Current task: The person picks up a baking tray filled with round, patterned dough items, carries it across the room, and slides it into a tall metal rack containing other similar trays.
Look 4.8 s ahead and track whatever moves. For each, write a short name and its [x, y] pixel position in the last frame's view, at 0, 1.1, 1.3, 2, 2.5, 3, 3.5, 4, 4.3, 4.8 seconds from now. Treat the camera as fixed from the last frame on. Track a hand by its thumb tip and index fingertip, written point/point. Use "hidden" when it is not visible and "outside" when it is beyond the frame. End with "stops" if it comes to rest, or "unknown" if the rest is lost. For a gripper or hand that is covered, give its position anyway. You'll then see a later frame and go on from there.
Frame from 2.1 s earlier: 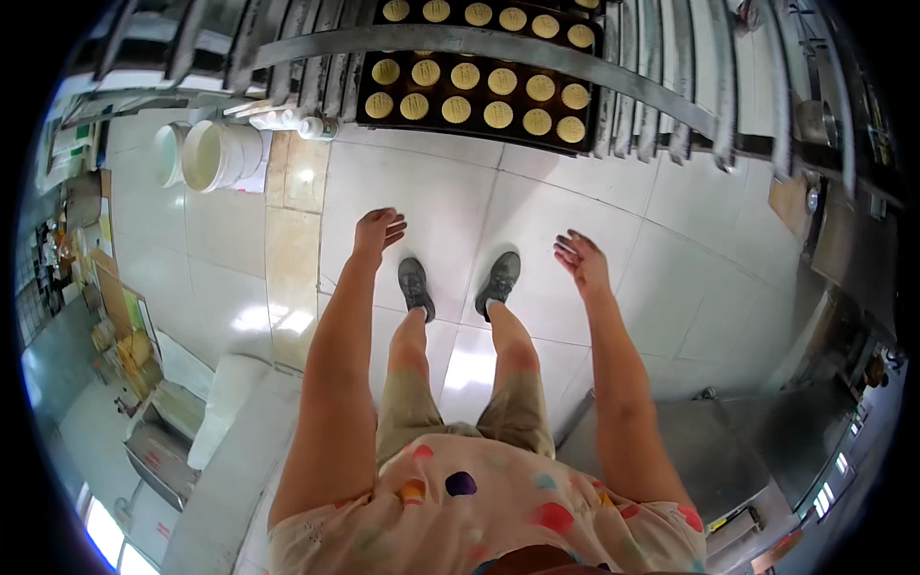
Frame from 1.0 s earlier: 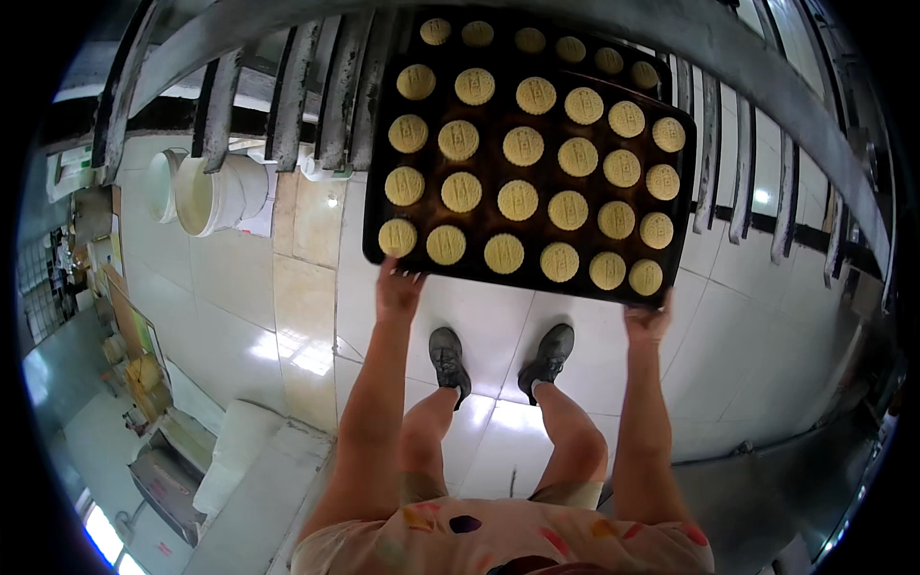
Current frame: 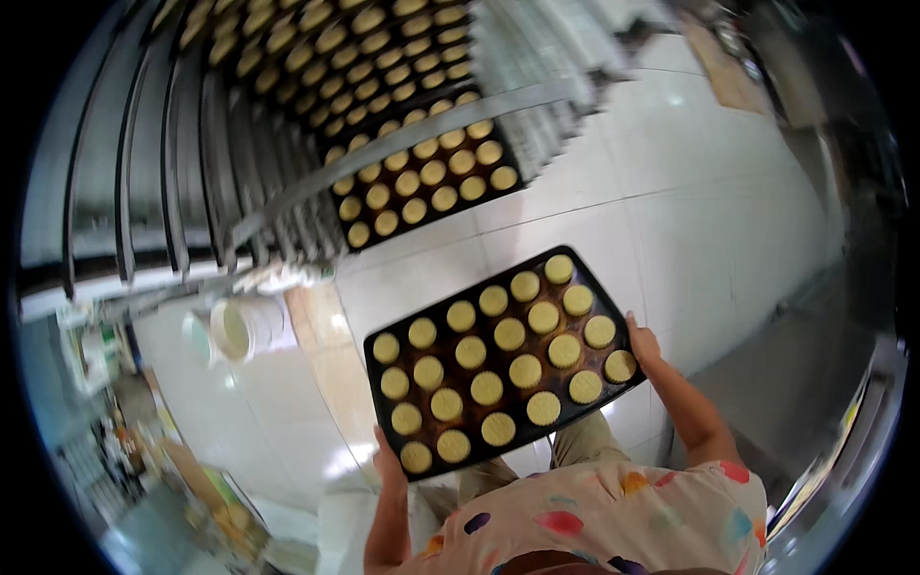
dark baking tray of round patterned pastries: [500, 359] [740, 564] [736, 572] [740, 556] [745, 539] [754, 532] [753, 531] stops
left hand: [377, 429]/[397, 438] [662, 549]/[655, 510] [717, 531]/[704, 510] [748, 492]/[727, 492] [739, 477]/[723, 471] [751, 466]/[735, 464] [756, 459]/[741, 453] [757, 457]/[752, 439] stops
right hand: [630, 313]/[632, 338] [714, 553]/[695, 549] outside/[686, 571] [688, 569]/[676, 564] [700, 556]/[689, 552] [711, 549]/[703, 543] stops

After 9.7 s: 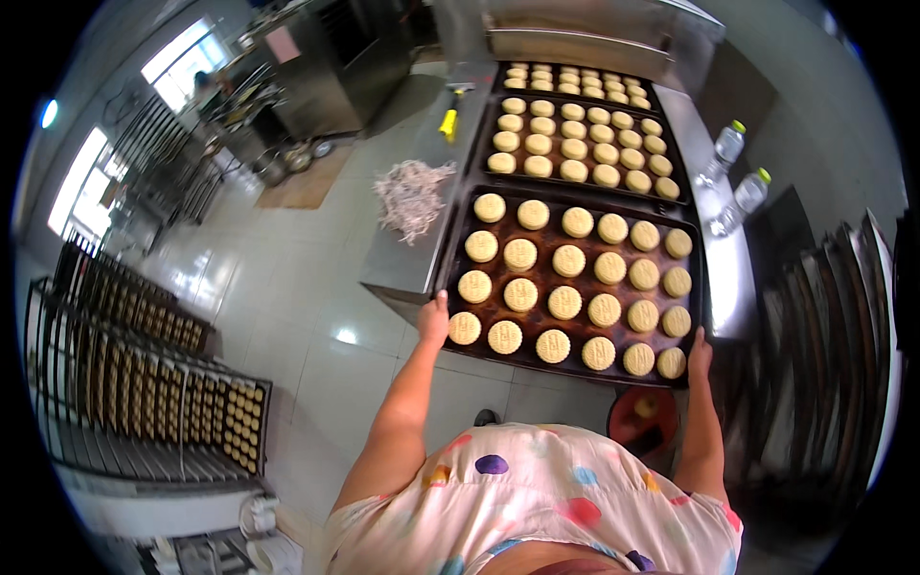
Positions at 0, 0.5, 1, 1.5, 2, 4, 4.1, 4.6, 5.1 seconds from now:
dark baking tray of round patterned pastries: [578, 285] [582, 284] [582, 285] [583, 278] [581, 273] [591, 268] stops
left hand: [443, 291]/[445, 309] [443, 290]/[443, 308] [438, 289]/[434, 306] [437, 289]/[429, 317] [439, 294]/[442, 308] [477, 332]/[482, 328] [476, 332]/[480, 328] [475, 328]/[477, 323] [472, 328]/[470, 322]
right hand: [700, 327]/[692, 346] [701, 329]/[691, 349] [697, 328]/[683, 342] [696, 340]/[685, 354] [703, 337]/[694, 358] [679, 355]/[676, 353] [676, 356]/[675, 351] [671, 354]/[672, 350] [666, 353]/[666, 351]

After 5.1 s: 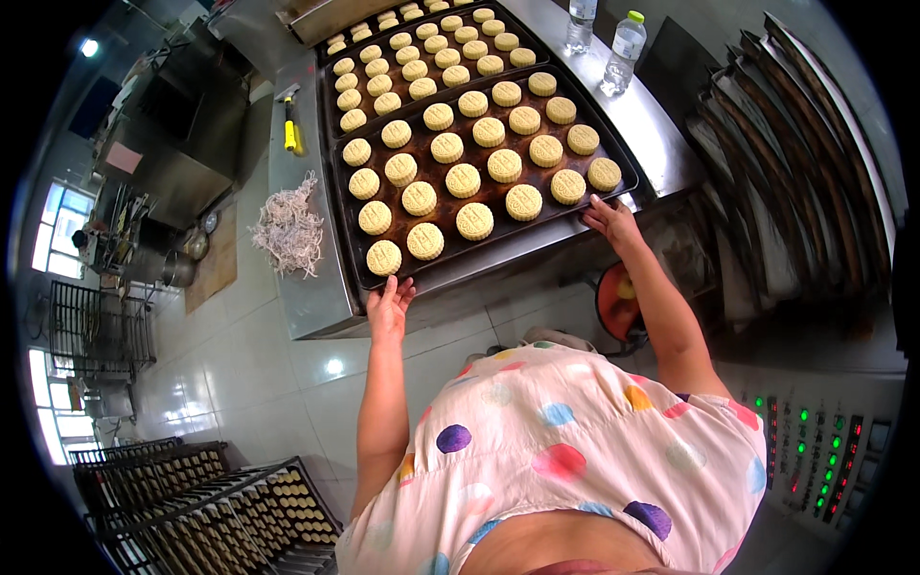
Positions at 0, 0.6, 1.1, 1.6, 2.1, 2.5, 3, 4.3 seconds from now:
dark baking tray of round patterned pastries: [474, 157] [478, 156] [454, 169] [454, 154] stops
dark baking tray of round patterned pastries: [300, 507] [300, 507] [300, 507] [300, 507] [300, 507] [300, 507] [300, 507] [325, 511]
left hand: [394, 279]/[392, 275] [410, 307]/[412, 299] [419, 429]/[422, 417] [435, 536]/[437, 525] [428, 563]/[430, 555] [422, 570]/[425, 564] [373, 563]/[376, 559] [367, 547]/[366, 540]
right hand: [595, 198]/[595, 196] [589, 199]/[587, 198] [586, 187]/[579, 190] [414, 394]/[412, 393] [376, 448]/[377, 449] [342, 505]/[348, 502] [341, 493]/[346, 492] [317, 462]/[320, 463]

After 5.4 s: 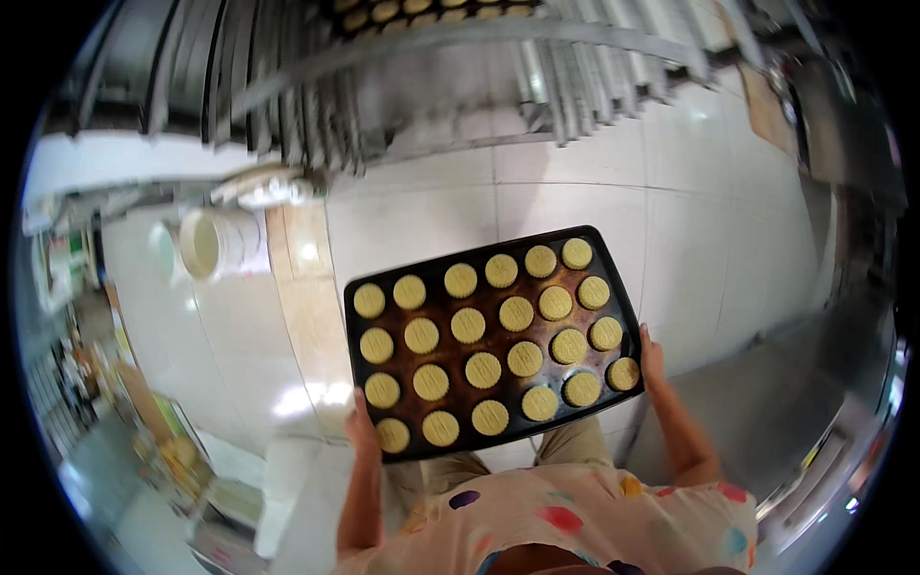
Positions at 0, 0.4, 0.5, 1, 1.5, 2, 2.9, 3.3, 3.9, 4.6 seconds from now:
dark baking tray of round patterned pastries: [494, 342] [563, 395] [591, 427] [660, 542] [659, 560] [672, 554] [669, 540] [670, 541] [672, 548] [666, 533]
left hand: [355, 394]/[373, 407] [353, 410]/[371, 399] [363, 418]/[380, 400] [519, 513]/[527, 467] [669, 401]/[655, 363] [726, 374]/[696, 349] [683, 346]/[662, 347] [680, 347]/[661, 347] [689, 352]/[664, 348] [681, 323]/[659, 311]
right hand: [644, 326]/[634, 350] [672, 360]/[653, 369] [686, 392]/[663, 393] [667, 531]/[646, 516] outside/[584, 556] outside/[561, 561] [575, 573]/[567, 559] outside/[556, 558] outside/[557, 565] [561, 569]/[562, 552]

